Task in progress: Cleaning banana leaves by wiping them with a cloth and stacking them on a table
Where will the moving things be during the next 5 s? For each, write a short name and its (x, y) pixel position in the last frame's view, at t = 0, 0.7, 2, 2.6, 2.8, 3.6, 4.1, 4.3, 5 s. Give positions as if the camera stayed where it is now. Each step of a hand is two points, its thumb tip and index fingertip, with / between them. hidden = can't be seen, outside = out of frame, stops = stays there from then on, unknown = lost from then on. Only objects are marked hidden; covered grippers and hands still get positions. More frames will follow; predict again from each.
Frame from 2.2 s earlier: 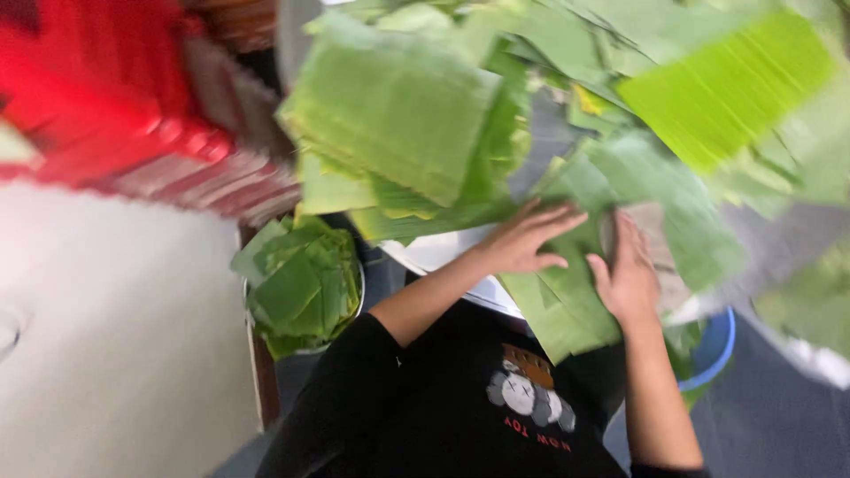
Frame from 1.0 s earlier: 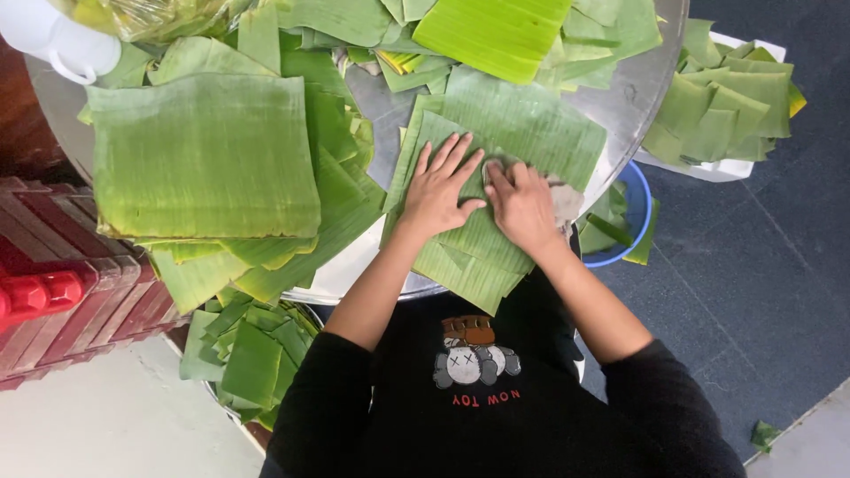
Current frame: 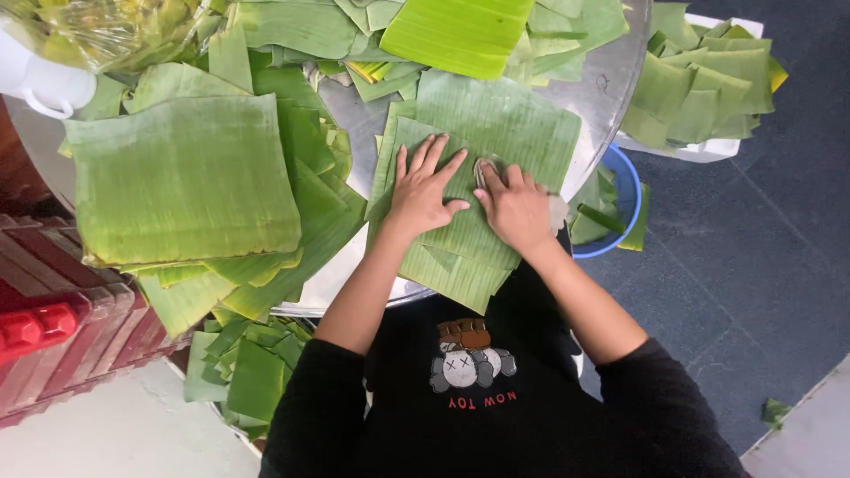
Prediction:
grey-beige wiping cloth: (542, 202) (544, 205) (533, 251) (518, 230) (513, 230) (517, 182) (607, 225) (559, 291) (476, 182)
small banana leaf piece: (462, 189) (466, 188) (476, 190) (476, 191) (476, 194) (472, 191) (463, 182) (471, 189) (445, 178)
left hand: (465, 206)/(465, 152) (457, 230)/(468, 155) (460, 232)/(468, 155) (459, 230)/(467, 155) (459, 230)/(467, 155) (460, 230)/(464, 154) (513, 255)/(515, 227) (511, 249)/(518, 242) (373, 176)/(372, 171)
right hand: (477, 188)/(485, 163) (484, 187)/(476, 172) (510, 252)/(486, 236) (496, 239)/(477, 227) (503, 238)/(480, 226) (496, 180)/(497, 159) (651, 192)/(642, 181) (576, 271)/(573, 274) (496, 193)/(485, 192)

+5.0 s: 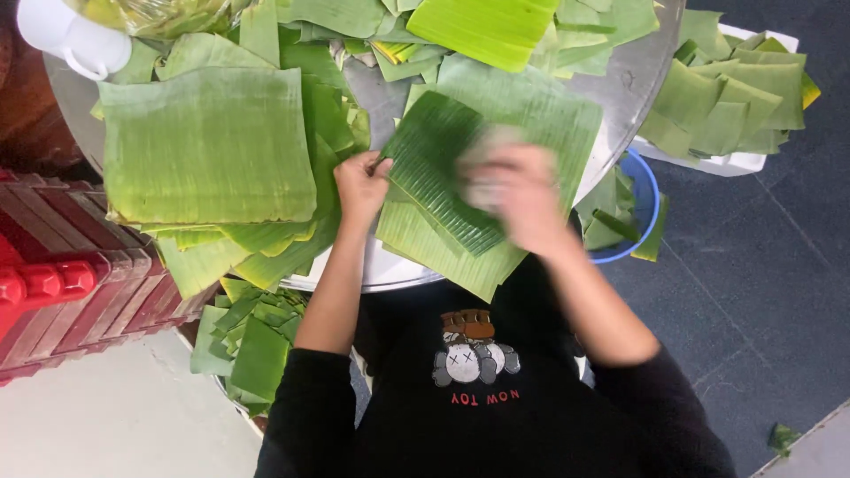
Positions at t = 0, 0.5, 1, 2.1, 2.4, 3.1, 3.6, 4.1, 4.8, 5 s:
grey-beige wiping cloth: (489, 170) (444, 185) (447, 164) (462, 205) (530, 137) (524, 184) (518, 192) (540, 181) (591, 197) (546, 188)
small banana leaf piece: (458, 170) (469, 166) (462, 170) (464, 165) (459, 173) (463, 169) (253, 127) (235, 144) stops
ribbed banana leaf piece: (529, 117) (529, 117) (529, 117) (529, 117) (529, 117) (529, 117) (529, 117) (529, 117) (483, 155) (475, 167)
left hand: (388, 163)/(388, 157) (375, 168)/(379, 156) (425, 210)/(396, 171) (421, 210)/(397, 168) (426, 213)/(397, 170) (435, 209)/(415, 147) (200, 185)/(150, 160) (461, 209)/(462, 184) (473, 231)/(480, 228) (416, 223)/(414, 212)
right hand: (508, 182)/(496, 181) (435, 221)/(421, 198) (434, 184)/(435, 170) (454, 202)/(462, 202) (518, 169)/(527, 169) (522, 208)/(528, 203) (527, 208)/(533, 207) (560, 188)/(565, 186) (615, 193)/(619, 195) (554, 183)/(562, 178)

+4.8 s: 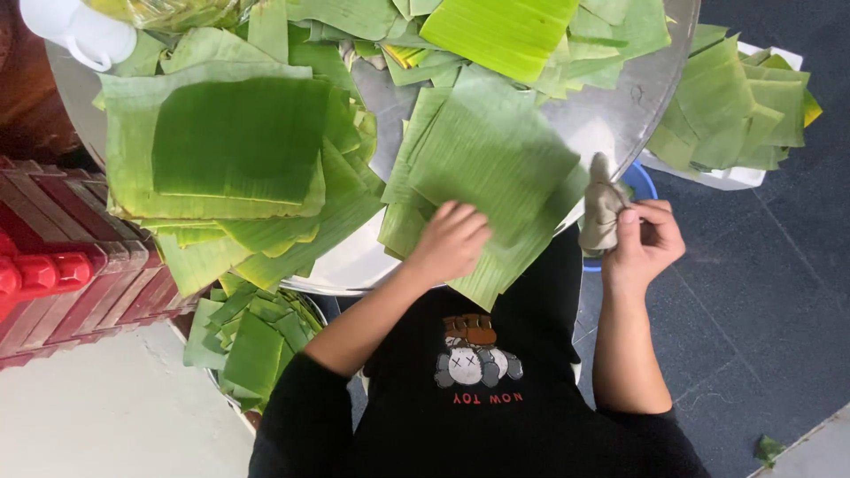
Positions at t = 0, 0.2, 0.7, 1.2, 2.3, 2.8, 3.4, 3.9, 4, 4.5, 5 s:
grey-beige wiping cloth: (600, 208) (557, 199) (420, 156) (488, 245) (507, 113) (488, 133) (444, 165) (454, 210) (461, 221) (564, 162) (520, 162)
ribbed banana leaf piece: (494, 162) (487, 174) (493, 165) (486, 163) (489, 195) (489, 196) (493, 194) (496, 178) (495, 178) (490, 191) (488, 195)
left hand: (480, 237)/(486, 234) (422, 226)/(421, 215) (417, 210)/(402, 186) (446, 209)/(404, 174) (438, 212)/(406, 163) (435, 220)/(405, 164) (431, 224)/(405, 164) (445, 253)/(431, 190) (436, 251)/(427, 189) (444, 255)/(423, 190) (444, 255)/(425, 201)
right hand: (625, 207)/(629, 208) (565, 194)/(574, 189) (412, 184)/(406, 178) (485, 265)/(481, 263) (512, 118)/(497, 108) (463, 148)/(463, 142) (448, 182)/(453, 176) (444, 223)/(447, 207) (433, 248)/(434, 236) (554, 178)/(558, 174) (512, 176)/(515, 172)

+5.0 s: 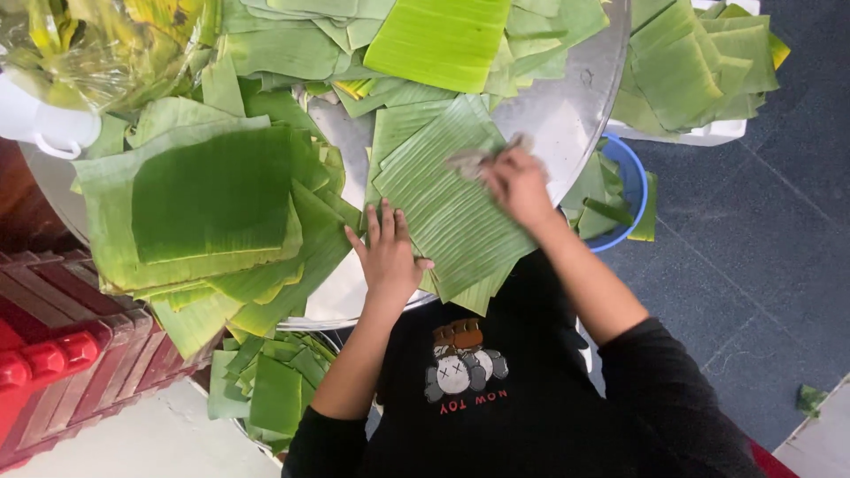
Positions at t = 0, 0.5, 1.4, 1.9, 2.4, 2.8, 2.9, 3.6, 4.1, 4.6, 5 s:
grey-beige wiping cloth: (489, 159) (509, 133) (528, 131) (523, 130) (522, 129) (533, 130) (533, 130) (533, 130) (533, 130) (473, 103) (430, 137)
ribbed banana leaf piece: (458, 199) (462, 195) (451, 185) (516, 265) (464, 181) (466, 174) (466, 175) (466, 174) (453, 176) (450, 177) (439, 194)
left hand: (431, 265)/(402, 216) (453, 287)/(457, 259) (375, 198)/(370, 187) (426, 240)/(432, 233) (417, 222)/(407, 211) (461, 269)/(443, 264) (449, 268)/(443, 269) (332, 371)/(333, 372) (351, 339)/(364, 332) (408, 204)/(381, 177) (407, 210)/(379, 184)
right hand: (484, 175)/(486, 171) (506, 147)/(507, 138) (534, 123)/(535, 118) (528, 131)/(530, 126) (523, 133)/(531, 111) (429, 221)/(428, 179) (428, 224)/(425, 189) (426, 226)/(419, 187) (464, 167)/(466, 144) (493, 118)/(487, 109) (434, 177)/(430, 168)

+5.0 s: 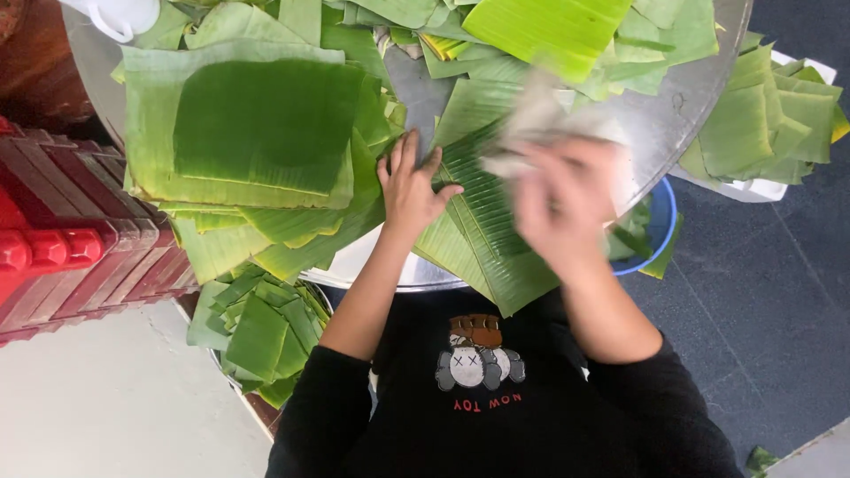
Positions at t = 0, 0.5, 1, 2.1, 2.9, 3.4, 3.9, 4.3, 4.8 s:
grey-beige wiping cloth: (545, 130) (496, 130) (472, 158) (486, 177) (600, 130) (598, 127) (603, 123) (603, 127) (542, 162)
ribbed banana leaf piece: (498, 186) (532, 173) (534, 174) (530, 177) (478, 143) (259, 106) (260, 121) stops
ribbed banana leaf piece: (515, 276) (515, 276) (515, 276) (515, 276) (494, 227) (439, 177) (446, 173) (493, 193) (521, 215)
left hand: (461, 194)/(438, 160) (457, 192)/(439, 155) (444, 172)/(437, 162) (475, 217)/(443, 145) (425, 173)/(419, 154) (209, 145)/(112, 148) (438, 222)/(392, 173) (468, 225)/(441, 167) (482, 218)/(457, 156)
right hand: (529, 172)/(529, 162) (474, 147)/(467, 135) (452, 182)/(451, 172) (492, 193)/(494, 186) (599, 134)/(600, 121) (600, 131)/(600, 118) (600, 136)/(602, 124) (596, 139)/(601, 126) (562, 144)/(557, 135)

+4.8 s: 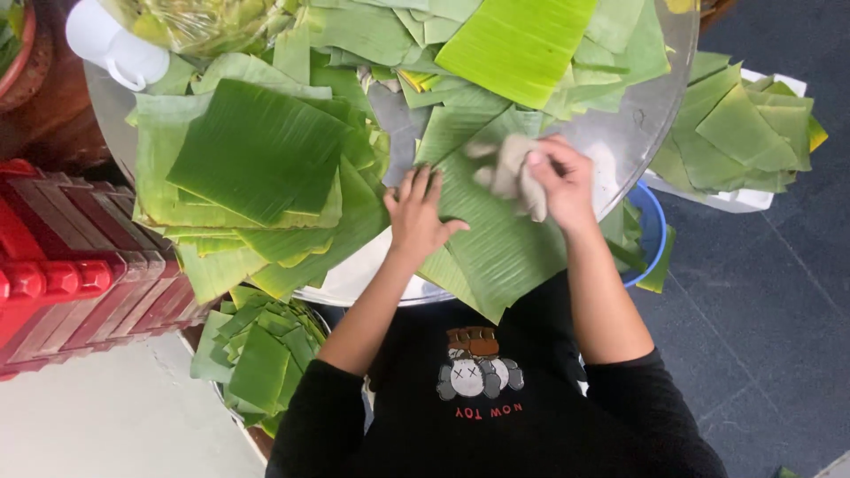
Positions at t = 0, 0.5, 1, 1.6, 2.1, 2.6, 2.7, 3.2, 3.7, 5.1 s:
grey-beige wiping cloth: (513, 170) (451, 185) (486, 272) (481, 158) (483, 191) (450, 262) (465, 288) (476, 240) (565, 189) (460, 238)
ribbed banana leaf piece: (505, 226) (506, 208) (503, 203) (488, 211) (491, 202) (490, 199) (489, 193) (481, 196) (479, 214) (484, 203)
left hand: (465, 228)/(438, 171) (426, 211)/(425, 187) (436, 204)/(426, 185) (429, 193)/(423, 169) (427, 192)/(422, 167) (433, 210)/(423, 162) (435, 211)/(421, 164) (449, 285)/(438, 205) (447, 308)/(470, 282) (406, 202)/(385, 151)
right hand: (530, 154)/(525, 146) (435, 202)/(424, 177) (477, 278)/(459, 266) (483, 161)/(472, 130) (487, 197)/(481, 156) (462, 281)/(435, 249) (484, 300)/(450, 284) (481, 259)/(460, 233) (565, 205)/(557, 179) (461, 265)/(445, 241)

